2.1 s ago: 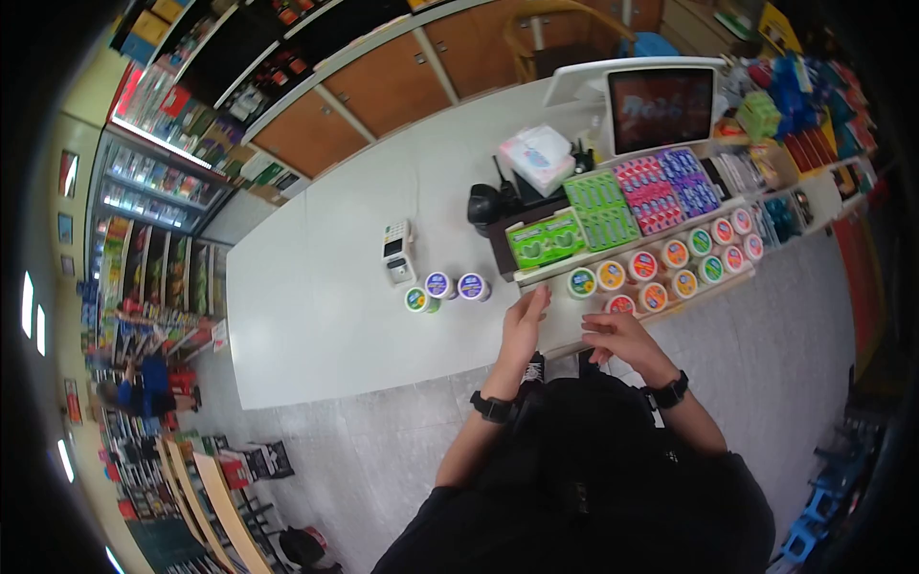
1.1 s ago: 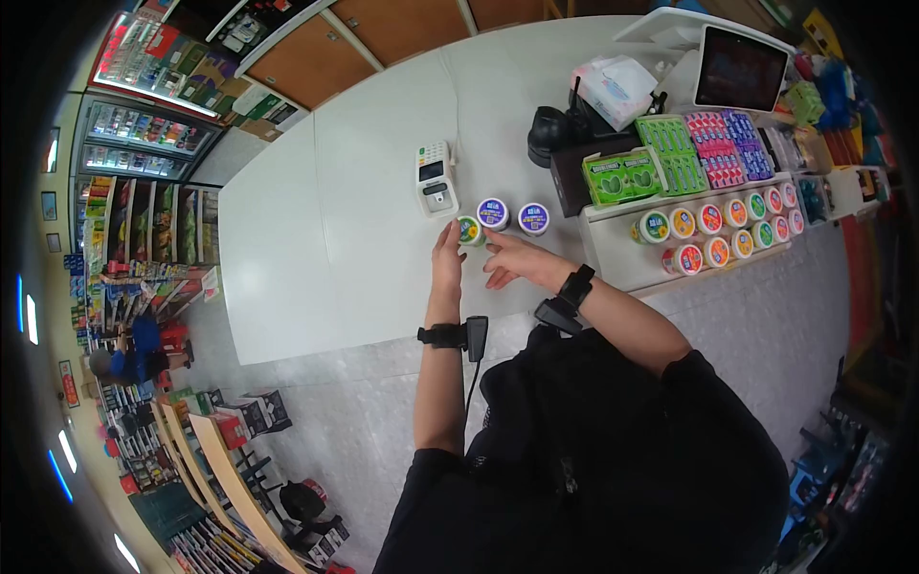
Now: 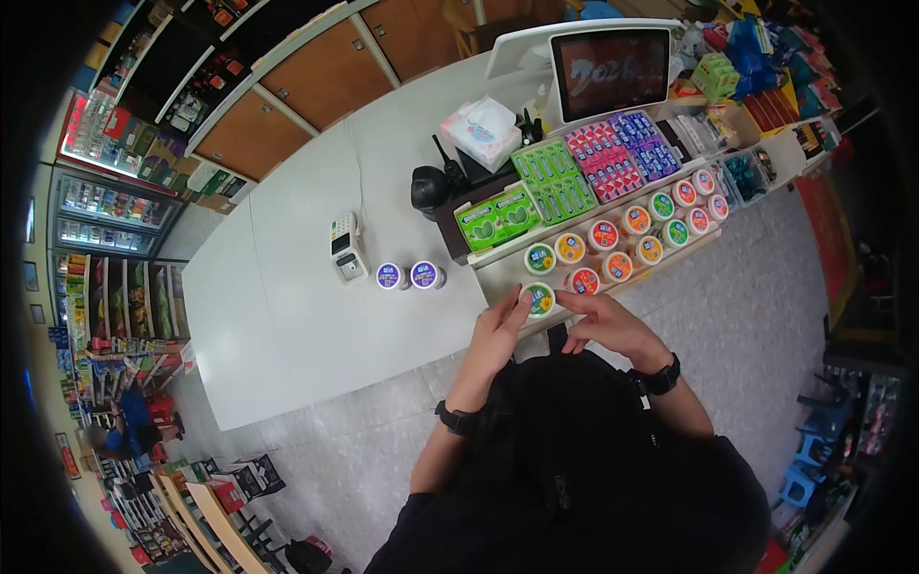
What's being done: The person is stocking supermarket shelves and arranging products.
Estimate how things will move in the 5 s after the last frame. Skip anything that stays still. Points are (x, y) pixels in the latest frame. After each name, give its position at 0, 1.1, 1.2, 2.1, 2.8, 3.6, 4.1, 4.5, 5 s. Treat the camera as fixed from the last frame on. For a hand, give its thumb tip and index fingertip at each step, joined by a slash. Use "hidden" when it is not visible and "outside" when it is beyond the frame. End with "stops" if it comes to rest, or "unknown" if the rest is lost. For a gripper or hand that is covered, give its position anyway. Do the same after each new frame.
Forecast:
purple-lidded gum tub: (427, 276) (427, 276) (427, 276) (455, 277) (502, 276) stops
purple-lidded gum tub: (391, 277) (391, 277) (391, 277) (391, 277) (391, 277) (391, 277) (394, 286) (498, 291) (522, 308)
left hand: (524, 292)/(520, 288) (430, 289)/(445, 290) (412, 288)/(424, 287) (411, 283)/(441, 277) (479, 263)/(495, 271) (356, 281)/(374, 280) (369, 285)/(388, 282) (471, 294)/(478, 288) (503, 296)/(508, 309)
right hand: (572, 330)/(553, 290) (509, 309)/(506, 281) (474, 308)/(470, 277) (483, 312)/(468, 265) (515, 309)/(510, 268) (416, 308)/(414, 267) (426, 315)/(407, 273) (536, 323)/(518, 278) (549, 331)/(532, 298)

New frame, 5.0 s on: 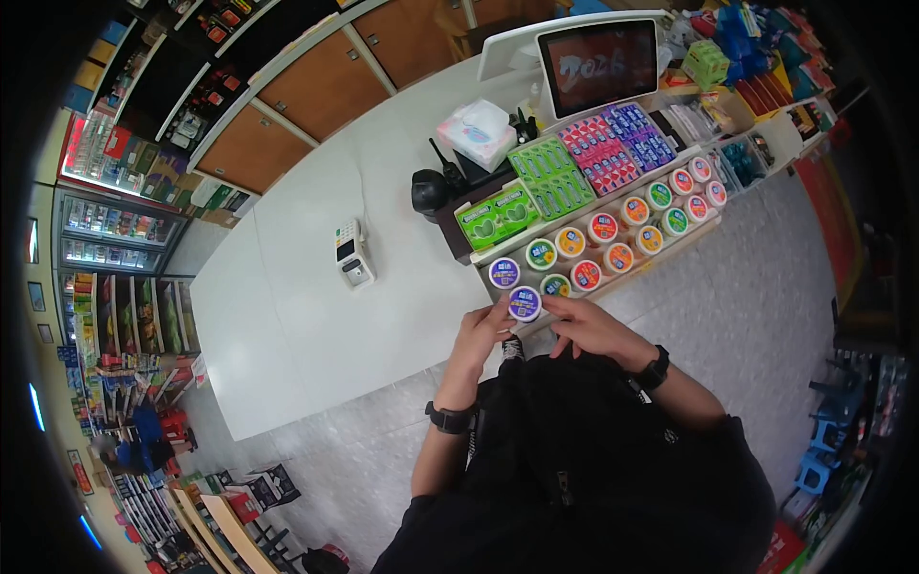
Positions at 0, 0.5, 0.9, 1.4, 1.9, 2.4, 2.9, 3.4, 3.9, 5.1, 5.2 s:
left hand: (504, 292)/(511, 305) (512, 300)/(507, 306) (571, 306)/(558, 276) (564, 274)/(547, 252) (552, 260)/(535, 236) (554, 260)/(533, 241) (539, 280)/(518, 268) (540, 281)/(518, 270) (513, 292)/(509, 306) (420, 480)/(426, 484) (409, 497)/(415, 498)
right hand: (551, 324)/(533, 293) (552, 322)/(540, 297) (589, 290)/(591, 251) (582, 264)/(588, 231) (570, 251)/(571, 221) (589, 241)/(590, 212) (603, 242)/(610, 209) (618, 269)/(623, 234) (648, 266)/(660, 266) (448, 432)/(453, 426) (429, 439)/(434, 433)

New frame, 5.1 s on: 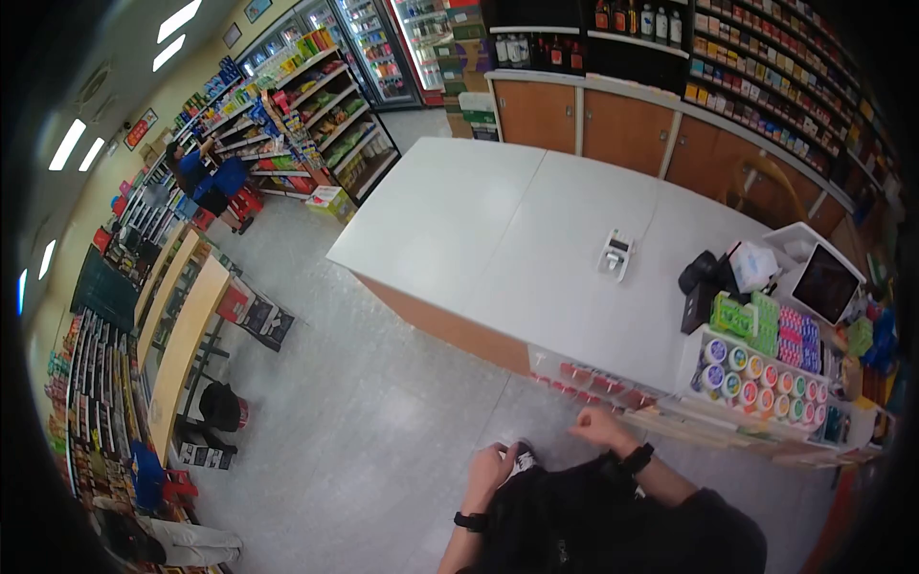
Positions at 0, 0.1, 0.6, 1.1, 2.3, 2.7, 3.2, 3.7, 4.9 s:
left hand: (515, 442)/(504, 451) (485, 447)/(474, 454) (423, 446)/(424, 458) (354, 405)/(358, 414) (289, 289)/(290, 294) (302, 262)/(303, 262) (319, 212)/(319, 214) (355, 181)/(354, 186) (439, 133)/(441, 135)
right hand: (571, 427)/(579, 426) (562, 418)/(569, 416) (466, 387)/(474, 382) (382, 306)/(387, 308) (334, 246)/(337, 251) (367, 224)/(365, 230) (377, 192)/(377, 198) (387, 212)/(388, 216) (477, 154)/(475, 158)

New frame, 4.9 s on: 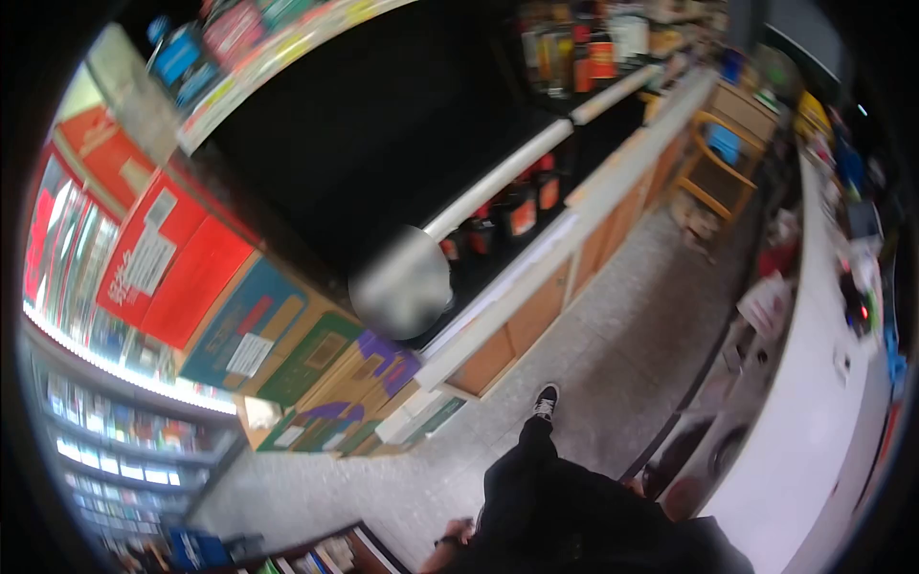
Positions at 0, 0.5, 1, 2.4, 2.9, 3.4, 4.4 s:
small dark liquor bottle with red cap: (547, 188) (547, 188) (547, 188) (542, 184) (545, 186) (551, 207) (598, 176)
left hand: (478, 517)/(476, 511) (493, 371)/(495, 382) (531, 386)/(526, 389) (584, 376)/(592, 380) (554, 271)/(558, 281) (547, 219)/(553, 220) (577, 160)/(582, 169)
right hand: (623, 478)/(620, 480) (636, 336)/(636, 340) (677, 362)/(679, 363) (546, 189)/(543, 151) (537, 184)/(541, 165) (545, 198)/(541, 184) (610, 148)/(597, 130)

